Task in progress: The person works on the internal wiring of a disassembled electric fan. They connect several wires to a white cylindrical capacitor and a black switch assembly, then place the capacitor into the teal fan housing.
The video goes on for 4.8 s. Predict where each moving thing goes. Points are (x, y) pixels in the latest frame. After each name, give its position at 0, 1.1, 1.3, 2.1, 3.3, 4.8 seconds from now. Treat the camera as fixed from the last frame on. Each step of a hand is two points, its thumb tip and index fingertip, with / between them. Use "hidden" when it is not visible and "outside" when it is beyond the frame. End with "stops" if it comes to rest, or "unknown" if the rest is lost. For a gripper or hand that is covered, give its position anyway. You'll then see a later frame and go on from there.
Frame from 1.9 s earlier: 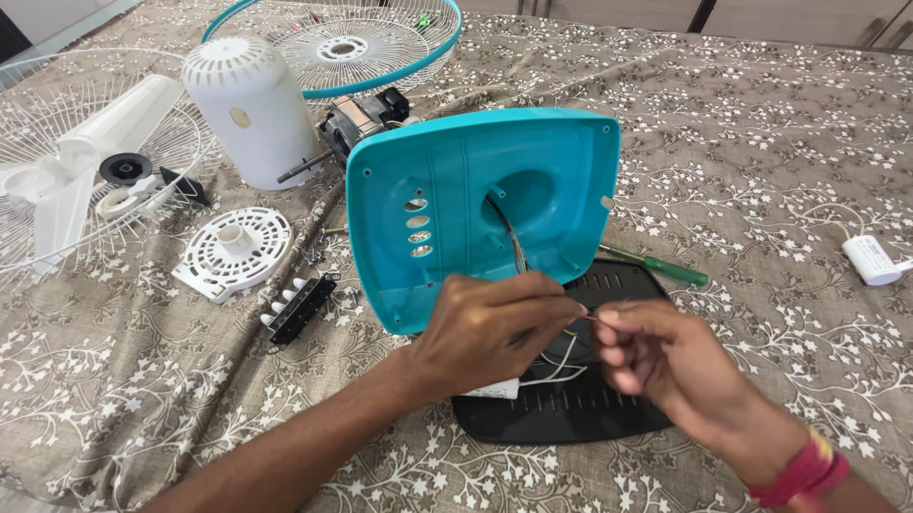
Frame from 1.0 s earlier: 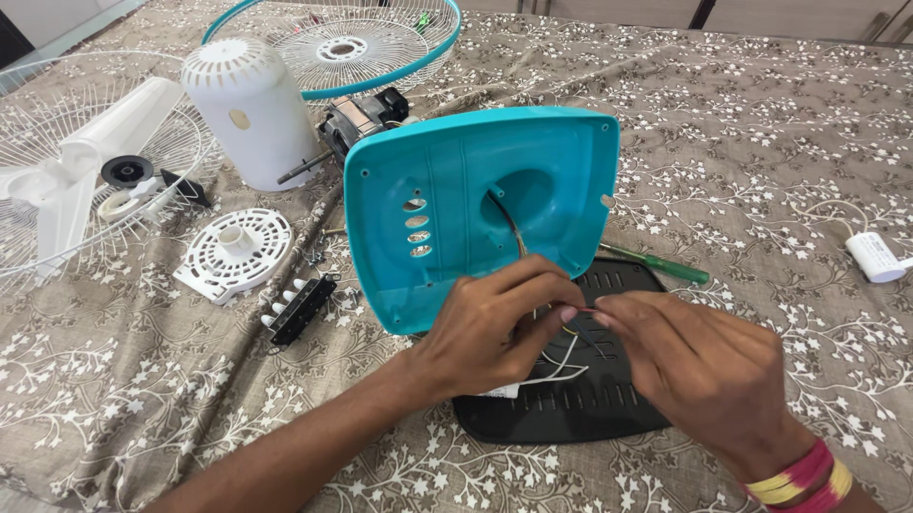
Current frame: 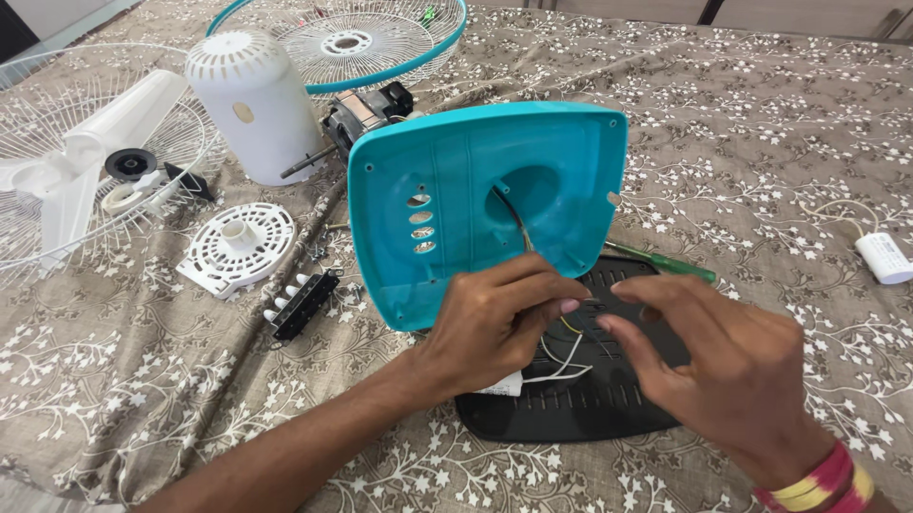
bundle of coloured fan wires: (526, 244) (525, 252) (525, 255) (527, 270) (530, 263) (522, 255)
left hand: (568, 305)/(582, 295) (563, 319)/(571, 306) (566, 323)/(573, 309) (569, 334)/(583, 323) (571, 331)/(581, 318) (548, 315)/(567, 303)
right hand: (612, 321)/(634, 294) (605, 339)/(626, 303) (606, 329)/(598, 303) (612, 312)/(616, 352) (616, 307)/(610, 340) (623, 306)/(607, 342)

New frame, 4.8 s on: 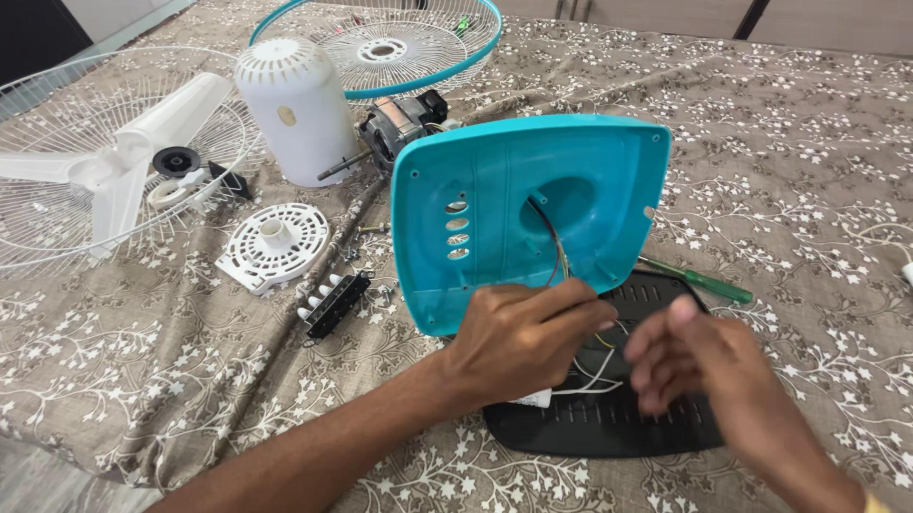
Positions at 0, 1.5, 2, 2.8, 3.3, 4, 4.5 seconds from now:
bundle of coloured fan wires: (562, 265) (564, 269) (565, 274) (568, 277) (568, 276) (595, 314) (588, 311)
left hand: (586, 327)/(608, 316) (601, 339)/(614, 325) (598, 346)/(617, 337) (599, 344)/(619, 331) (614, 348)/(624, 333) (589, 294)/(600, 276) (581, 284)/(590, 273)
right hand: (662, 322)/(642, 357) (633, 360)/(648, 328) (649, 343)/(645, 360) (642, 352)/(651, 337) (671, 313)/(672, 371) (692, 299)/(687, 309) (673, 470)/(663, 508)

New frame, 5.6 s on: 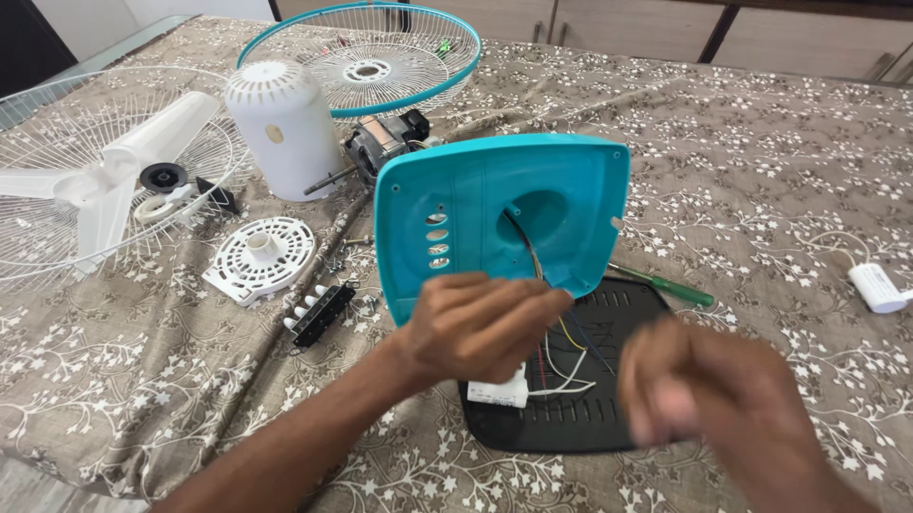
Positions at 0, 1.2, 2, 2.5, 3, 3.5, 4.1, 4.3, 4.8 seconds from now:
black push-button switch assembly: (320, 313) (316, 300) (591, 298) (577, 296) (559, 289) (557, 293) (550, 300) (547, 300) (539, 301)
bundle of coloured fan wires: (539, 274) (558, 278) (533, 232) (593, 288) (576, 304) (571, 337) stops
left hand: (537, 301)/(558, 300) (325, 314)/(288, 303) (576, 279)/(592, 254) (553, 280)/(567, 257) (563, 293)/(559, 248) (553, 288)/(576, 251) (538, 278)/(561, 257) (536, 276)/(562, 255) (532, 263)/(564, 264)
right hand: (665, 387)/(642, 389) (666, 321)/(636, 293) (636, 307)/(619, 293) (622, 303)/(614, 291) (616, 326)/(609, 312) (617, 346)/(601, 341) (635, 348)/(598, 338) (612, 356)/(595, 341) (608, 352)/(608, 336)

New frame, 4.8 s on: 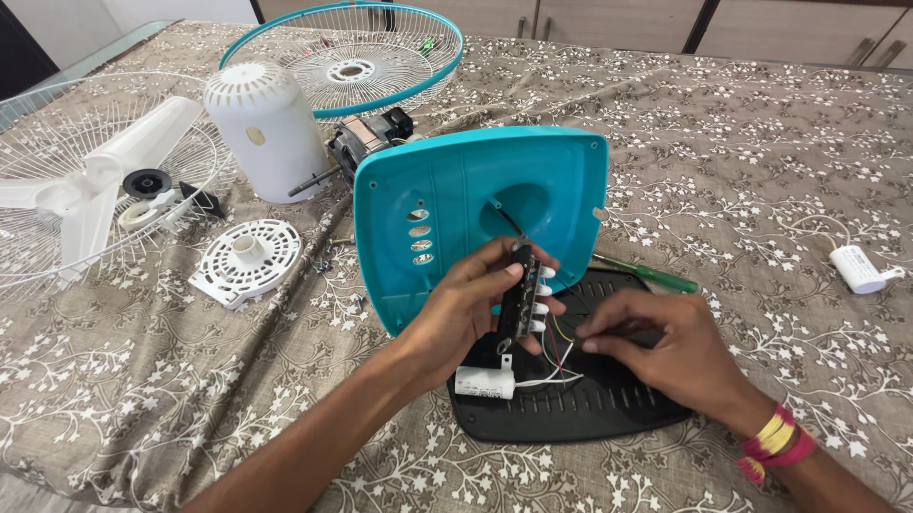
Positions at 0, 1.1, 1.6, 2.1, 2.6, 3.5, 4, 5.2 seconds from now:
black push-button switch assembly: (521, 296) (542, 326) (549, 325) (540, 306) (538, 308) stops
bundle of coloured fan wires: (558, 331) (532, 254) (532, 252) (527, 246) stops
left hand: (515, 259)/(546, 259) (553, 295)/(574, 296) (547, 295)/(574, 288) (543, 301)/(539, 267) (548, 311)/(544, 262) (554, 316)/(552, 267) stops
right hand: (594, 347)/(593, 331) (588, 320)/(578, 304) (592, 322)/(583, 304) (589, 327)/(587, 310) (588, 328)/(585, 311) (589, 329)/(583, 314) stops

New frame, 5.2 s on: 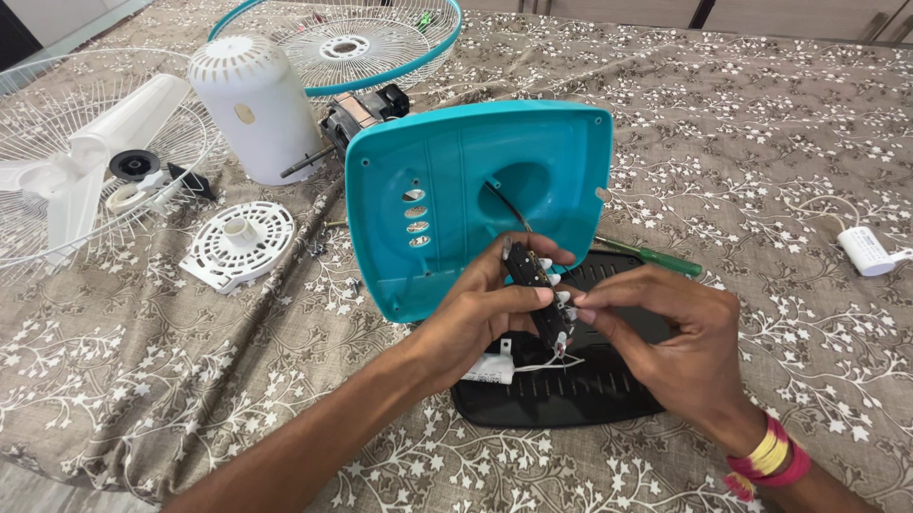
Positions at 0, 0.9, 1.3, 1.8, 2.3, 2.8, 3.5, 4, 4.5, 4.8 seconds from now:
left hand: (547, 292)/(554, 250) (547, 291)/(557, 256) (547, 293)/(556, 255) (548, 292)/(560, 253) (554, 298)/(563, 245) (558, 302)/(568, 250) (560, 307)/(571, 259) (560, 329)/(566, 260) (562, 296)/(562, 260) (554, 283)/(558, 258)
right hand: (587, 312)/(586, 298) (582, 319)/(582, 305) (582, 322)/(581, 309) (580, 323)/(579, 310) (582, 331)/(575, 312) (582, 333)/(582, 318) (585, 320)/(597, 299) (584, 326)/(595, 305) (591, 329)/(603, 308) (591, 325)/(598, 299)

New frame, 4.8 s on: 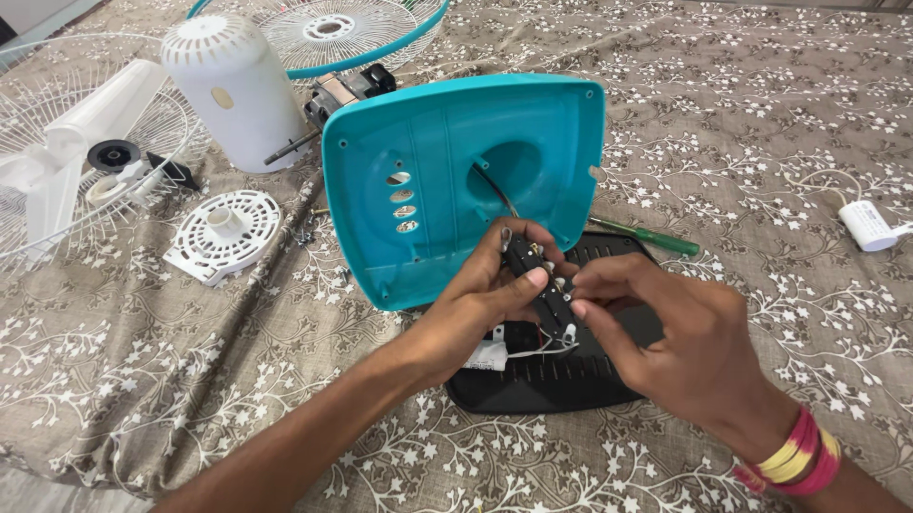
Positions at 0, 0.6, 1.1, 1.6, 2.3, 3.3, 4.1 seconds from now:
left hand: (543, 268)/(548, 242) (557, 285)/(552, 251) (559, 286)/(551, 250) (560, 282)/(551, 253) (566, 288)/(553, 263) (560, 274)/(544, 249) (564, 294)/(555, 262)
right hand: (582, 310)/(588, 283) (587, 308)/(583, 298) (579, 314)/(592, 304) (589, 301)/(588, 283) (585, 308)/(582, 303) (581, 296)/(588, 297) (592, 301)/(601, 299)

